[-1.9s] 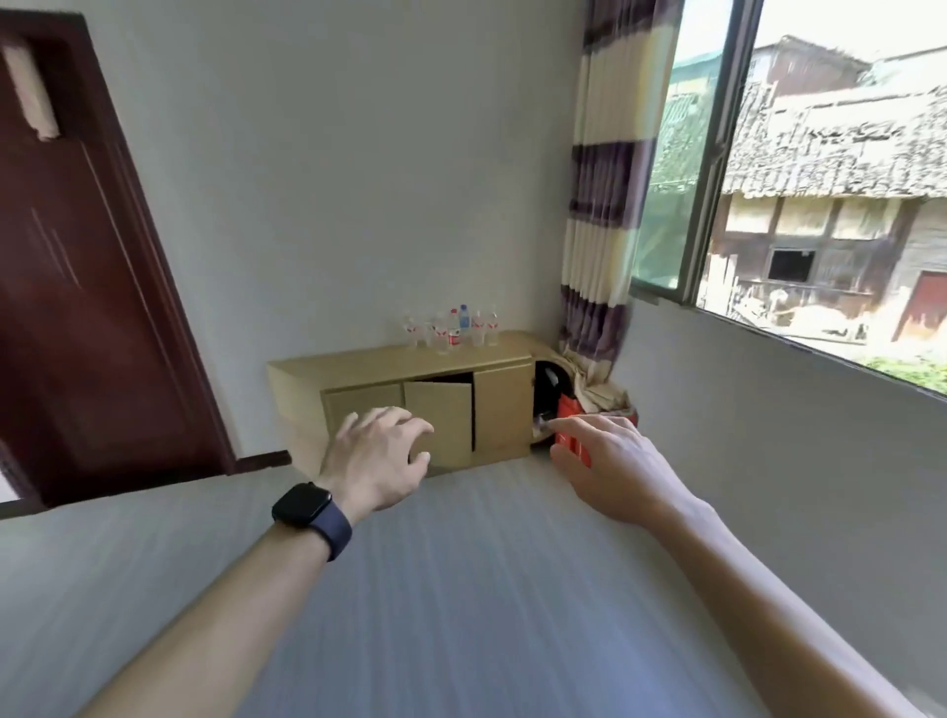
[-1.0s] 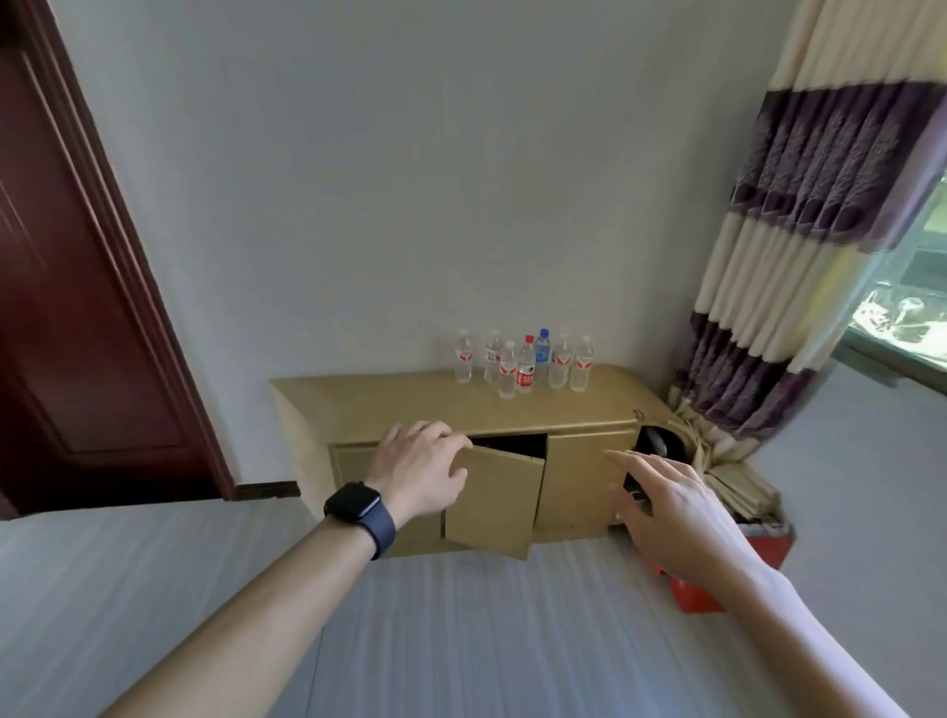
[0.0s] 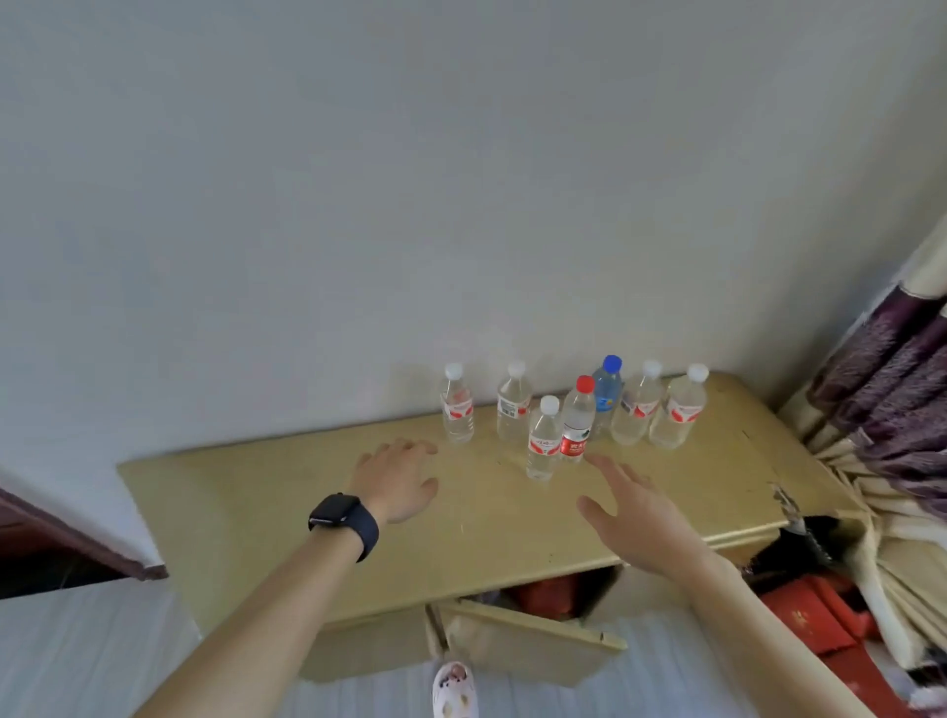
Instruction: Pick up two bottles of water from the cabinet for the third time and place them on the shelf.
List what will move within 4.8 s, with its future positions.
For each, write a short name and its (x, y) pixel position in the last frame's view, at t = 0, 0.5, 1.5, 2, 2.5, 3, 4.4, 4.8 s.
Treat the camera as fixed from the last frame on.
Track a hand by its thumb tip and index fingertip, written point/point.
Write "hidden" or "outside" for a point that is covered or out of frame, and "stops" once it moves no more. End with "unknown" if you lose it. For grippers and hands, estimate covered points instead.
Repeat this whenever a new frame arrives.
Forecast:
white-capped water bottle: (457, 406) (457, 406) (459, 443) (479, 467) (600, 621) hidden hidden hidden
white-capped water bottle: (543, 440) (548, 442) (531, 470) (550, 497) outside hidden hidden hidden
left hand: (436, 479)/(436, 446) (447, 384)/(469, 358) (473, 422)/(474, 410) (504, 423)/(481, 414) (671, 616)/(637, 568) unknown
right hand: (580, 499)/(584, 448) (527, 418)/(549, 398) (516, 424)/(528, 426) (548, 439)/(565, 453) outside unknown

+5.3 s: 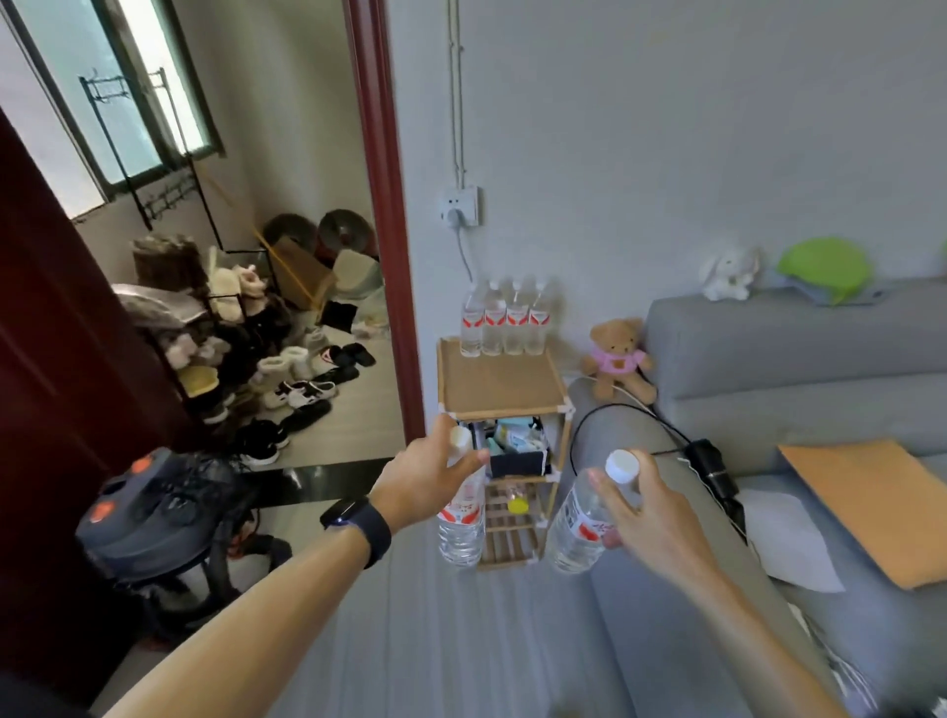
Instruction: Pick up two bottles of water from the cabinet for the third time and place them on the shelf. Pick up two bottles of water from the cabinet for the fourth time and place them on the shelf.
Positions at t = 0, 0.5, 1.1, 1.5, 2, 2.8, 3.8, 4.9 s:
white-capped water bottle: (462, 506) (504, 372) (521, 326) (524, 320) (523, 325) (519, 324) (519, 327) hidden
white-capped water bottle: (589, 515) (573, 366) (544, 324) (548, 316) (549, 320) (544, 324) (543, 329) hidden
left hand: (488, 447)/(456, 439) (514, 337)/(495, 334) (532, 305)/(521, 300) (534, 320)/(524, 306) (535, 326)/(516, 311) (531, 325)/(512, 313) (522, 338)/(503, 329) outside
right hand: (589, 474)/(609, 471) (575, 342)/(586, 342) (541, 303)/(549, 308) (539, 314)/(542, 301) (543, 320)/(548, 307) (536, 324)/(542, 313) (549, 345)/(549, 338) outside

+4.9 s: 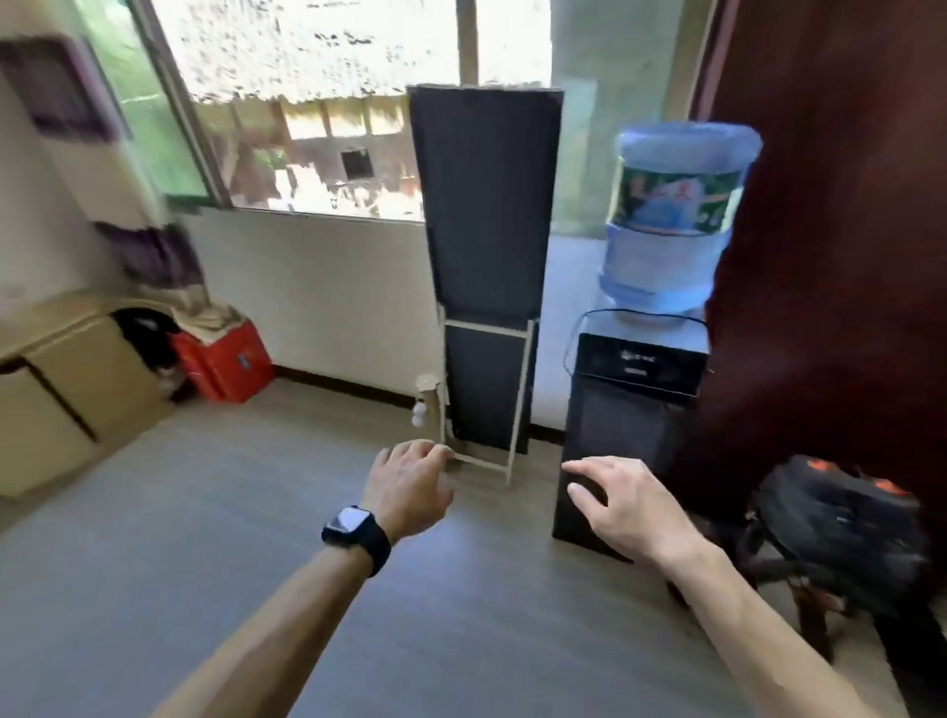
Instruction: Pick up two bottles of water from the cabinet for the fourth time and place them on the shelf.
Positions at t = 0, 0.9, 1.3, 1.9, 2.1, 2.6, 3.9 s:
left hand: (455, 478)/(455, 445) (24, 293)/(11, 279) outside outside outside outside outside
right hand: (571, 486)/(563, 469) (117, 250)/(104, 239) (43, 245)/(32, 236) (12, 222)/(2, 218) outside outside outside/(3, 270)

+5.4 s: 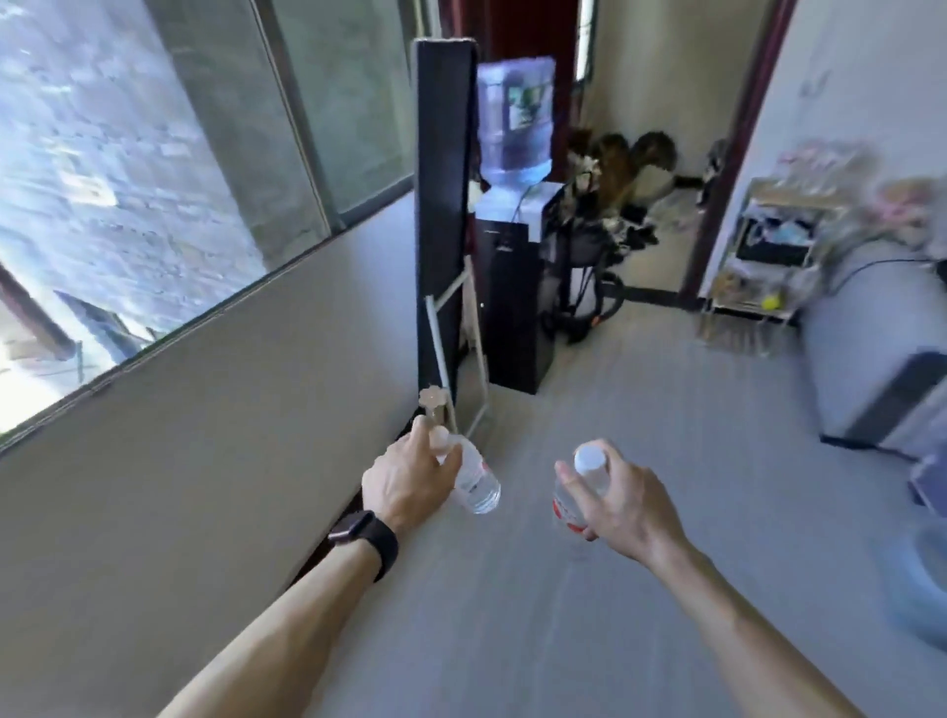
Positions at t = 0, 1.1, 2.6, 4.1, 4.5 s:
white-capped water bottle: (468, 472) (642, 279) (765, 161) (784, 155) (785, 154)
white-capped water bottle: (579, 490) (723, 279) (817, 155) (801, 153) (801, 153)
left hand: (456, 441)/(438, 435) (662, 244)/(652, 240) (777, 145)/(776, 141) (794, 142)/(792, 140) (797, 144)/(793, 141)
right hand: (558, 464)/(583, 468) (718, 249)/(731, 255) (812, 136)/(819, 142) (803, 138)/(804, 140) (805, 140)/(805, 136)

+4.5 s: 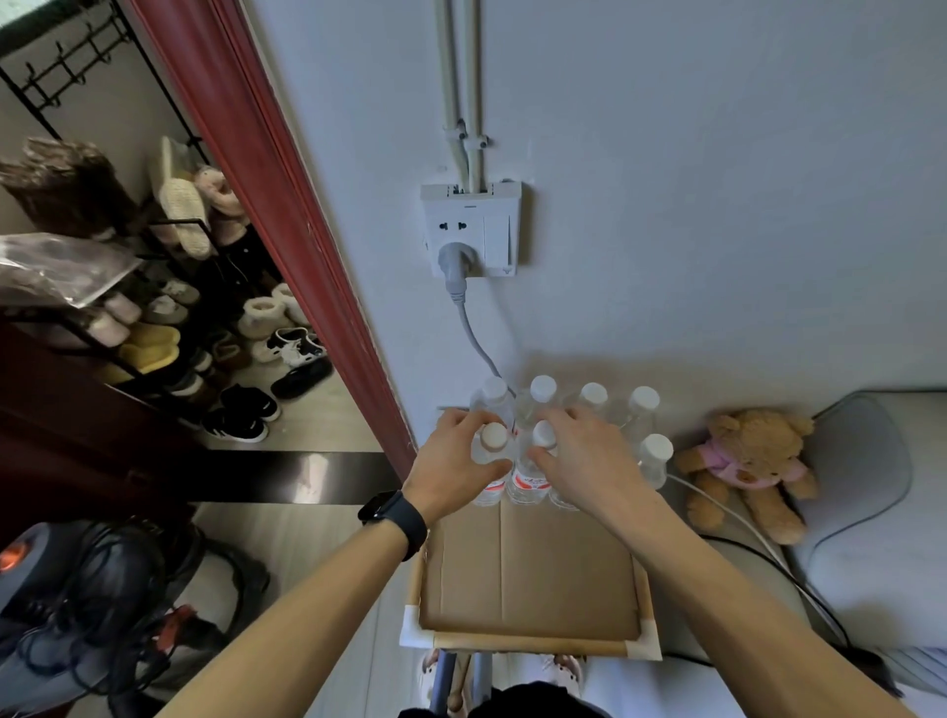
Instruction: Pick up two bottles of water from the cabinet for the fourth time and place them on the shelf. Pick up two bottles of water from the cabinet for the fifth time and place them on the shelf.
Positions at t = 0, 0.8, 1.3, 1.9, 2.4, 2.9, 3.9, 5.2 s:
left hand: (511, 463)/(501, 425) (516, 472)/(498, 425) (520, 467)/(508, 429) (514, 473)/(505, 426) (510, 475)/(504, 426) (507, 476)/(505, 431) (460, 516)/(446, 463) unknown
right hand: (534, 440)/(535, 399) (541, 439)/(541, 401) (551, 444)/(548, 407) (543, 447)/(546, 415) (545, 451)/(545, 426) (544, 451)/(541, 424) (557, 533)/(551, 494) unknown

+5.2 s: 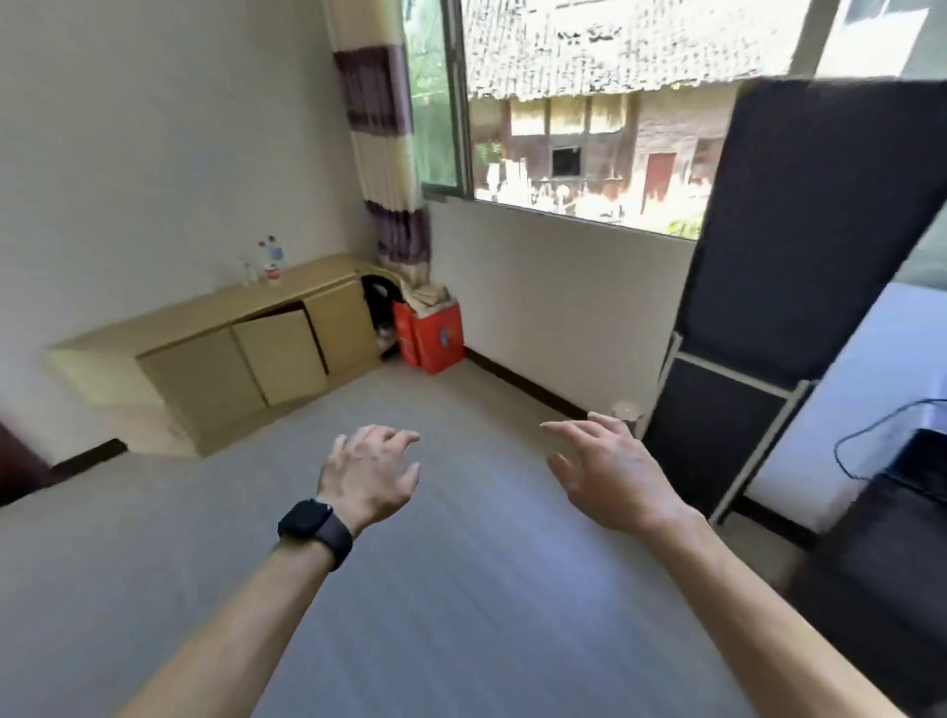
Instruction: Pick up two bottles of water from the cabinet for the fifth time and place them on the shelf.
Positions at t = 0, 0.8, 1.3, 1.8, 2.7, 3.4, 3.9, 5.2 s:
white-capped water bottle: (250, 275) (250, 275) (250, 275) (250, 275) (250, 275) (256, 274) (281, 281) (372, 353)
red-capped water bottle: (271, 264) (271, 264) (271, 264) (271, 264) (271, 264) (274, 266) (292, 271) (299, 355)
left hand: (418, 460)/(417, 431) (289, 273)/(285, 265) (271, 242)/(269, 238) (249, 237)/(247, 236) (224, 246)/(220, 246) (249, 249)/(247, 249) (277, 249)/(277, 250) (344, 302)/(371, 304)
right hand: (549, 450)/(541, 417) (370, 238)/(364, 224) (328, 218)/(324, 210) (298, 222)/(294, 219) (247, 237)/(258, 231) (265, 250)/(270, 250) (286, 252)/(291, 253) (292, 317)/(288, 335)

